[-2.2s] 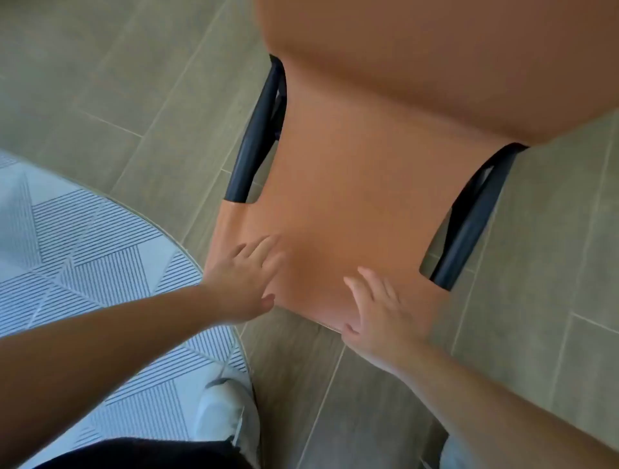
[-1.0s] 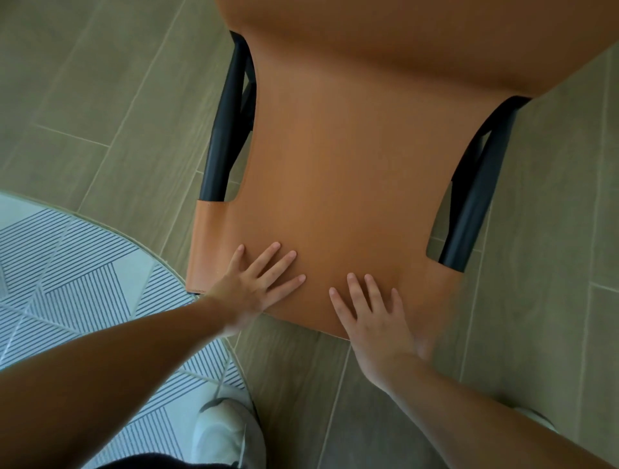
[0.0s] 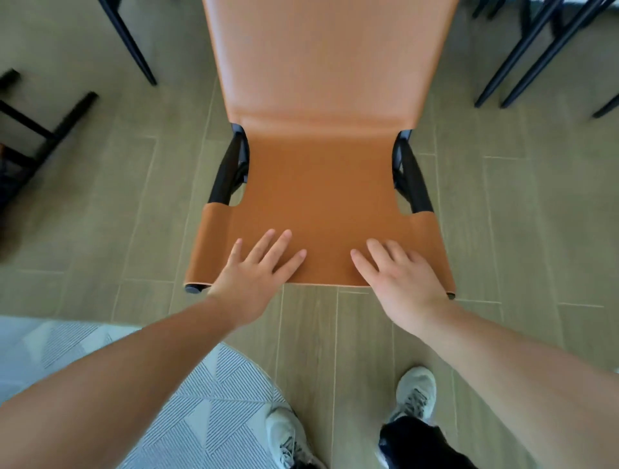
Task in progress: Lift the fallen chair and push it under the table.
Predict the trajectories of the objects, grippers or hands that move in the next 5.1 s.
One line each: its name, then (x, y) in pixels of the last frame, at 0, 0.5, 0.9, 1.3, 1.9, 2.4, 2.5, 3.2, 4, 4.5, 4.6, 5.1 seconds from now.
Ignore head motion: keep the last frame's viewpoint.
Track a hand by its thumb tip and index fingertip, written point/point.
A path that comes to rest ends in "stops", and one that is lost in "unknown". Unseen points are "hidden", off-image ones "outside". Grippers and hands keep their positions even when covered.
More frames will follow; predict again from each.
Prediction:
orange leather chair with black frame: (321, 135) (335, 24) outside outside outside outside outside outside outside outside outside outside
left hand: (259, 284)/(299, 246) (233, 131)/(270, 62) (248, 6)/outside outside outside outside outside outside outside outside outside outside
right hand: (394, 289)/(362, 250) (436, 133)/(416, 103) (432, 1)/outside outside outside outside outside outside outside outside outside outside

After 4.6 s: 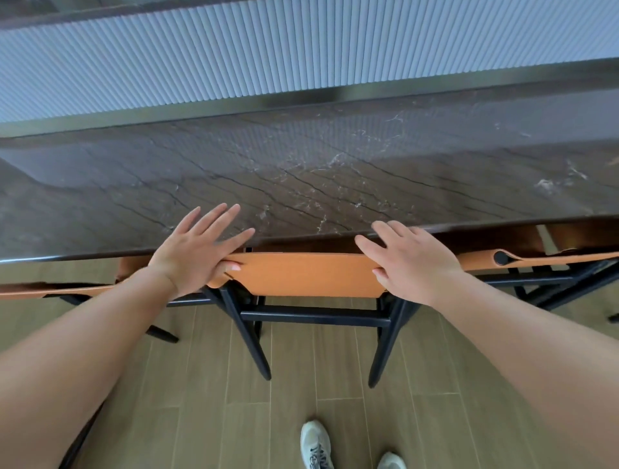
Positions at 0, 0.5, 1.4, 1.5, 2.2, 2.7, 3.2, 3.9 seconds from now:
orange leather chair with black frame: (311, 285) (299, 275) (322, 286) (317, 285) (297, 272) (317, 275) (327, 276) (315, 272)
left hand: (239, 261)/(246, 227) (234, 253)/(250, 219) (252, 270)/(263, 240) (247, 270)/(259, 239) (237, 255)/(248, 220) (250, 267)/(258, 233) (263, 274)/(270, 242) (254, 269)/(262, 237)
right hand: (382, 272)/(366, 238) (375, 265)/(362, 224) (387, 274)/(386, 244) (380, 276)/(380, 246) (365, 263)/(368, 233) (384, 266)/(380, 227) (394, 269)/(391, 235) (380, 267)/(374, 231)

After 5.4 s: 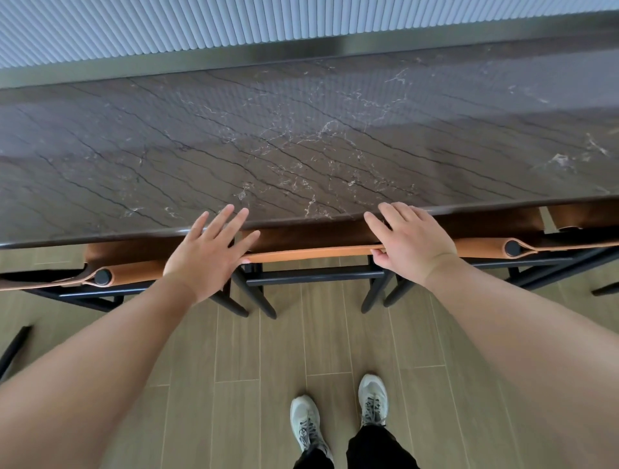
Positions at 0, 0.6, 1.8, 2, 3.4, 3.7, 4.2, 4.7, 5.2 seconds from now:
orange leather chair with black frame: (309, 256) (305, 262) (279, 256) (279, 256) (279, 256) (279, 256) hidden hidden hidden
left hand: (237, 260)/(251, 228) (232, 273)/(249, 244) (246, 260)/(251, 244) (216, 286)/(235, 265) unknown
right hand: (380, 251)/(376, 215) (379, 263)/(375, 228) (326, 263)/(321, 237) (323, 258)/(314, 244) unknown

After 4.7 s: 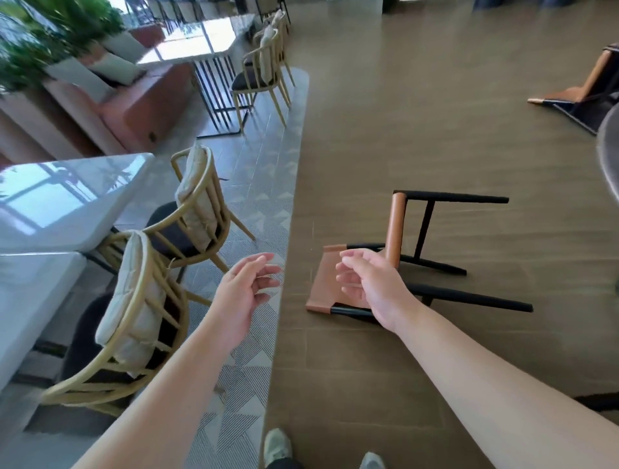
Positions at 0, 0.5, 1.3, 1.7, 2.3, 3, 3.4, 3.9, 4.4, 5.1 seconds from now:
orange leather chair with black frame: (395, 251) (395, 251) (395, 251) (395, 251) (395, 251) (395, 251) (376, 273) (376, 274) (377, 268) (405, 243)
left hand: (263, 260)/(276, 257) (227, 206)/(235, 204) (262, 173)/(269, 172) (300, 163)/(304, 163) (313, 226)/(315, 226) (315, 271)/(328, 269) (319, 276)/(329, 274) (322, 273)/(332, 273) (321, 269)/(333, 267) (343, 236)/(359, 234)
right hand: (347, 260)/(340, 258) (284, 212)/(281, 212) (286, 183)/(286, 183) (308, 174)/(307, 178) (312, 236)/(313, 237) (311, 288)/(323, 282) (307, 294)/(321, 285) (305, 294)/(318, 283) (305, 290)/(316, 277) (329, 262)/(341, 246)

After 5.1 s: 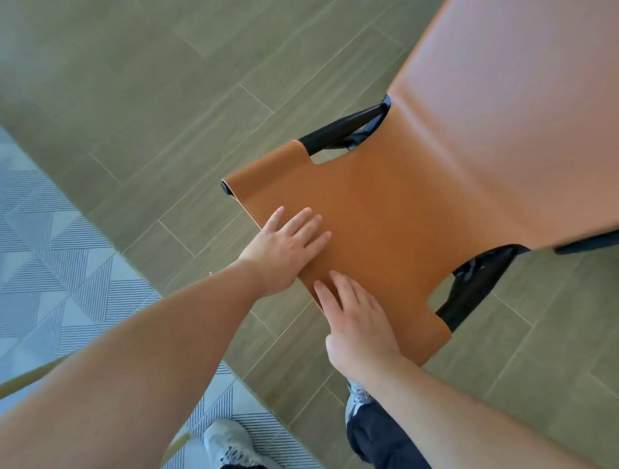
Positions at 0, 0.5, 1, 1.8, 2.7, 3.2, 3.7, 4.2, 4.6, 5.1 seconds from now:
orange leather chair with black frame: (450, 179) (567, 104) outside outside outside outside outside outside outside outside
left hand: (298, 258)/(329, 226) (382, 169)/(442, 132) (513, 52)/(555, 15) outside outside outside outside outside outside outside
right hand: (334, 347)/(321, 289) (465, 298)/(448, 227) outside outside outside outside outside outside outside outside

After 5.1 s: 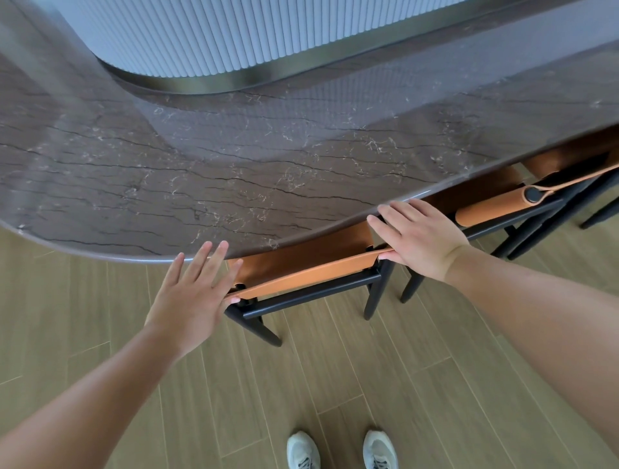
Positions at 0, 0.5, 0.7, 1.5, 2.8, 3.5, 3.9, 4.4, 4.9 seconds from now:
orange leather chair with black frame: (308, 269) (316, 268) (315, 268) (323, 269) (307, 291) (307, 291) (307, 291) (307, 291) hidden
left hand: (232, 296)/(229, 266) (244, 294)/(238, 262) (245, 293)/(237, 262) (253, 293)/(242, 260) (242, 314)/(255, 294) unknown
right hand: (387, 256)/(380, 214) (395, 253)/(391, 211) (394, 254)/(390, 212) (397, 249)/(399, 213) (338, 273)/(326, 270) outside unknown

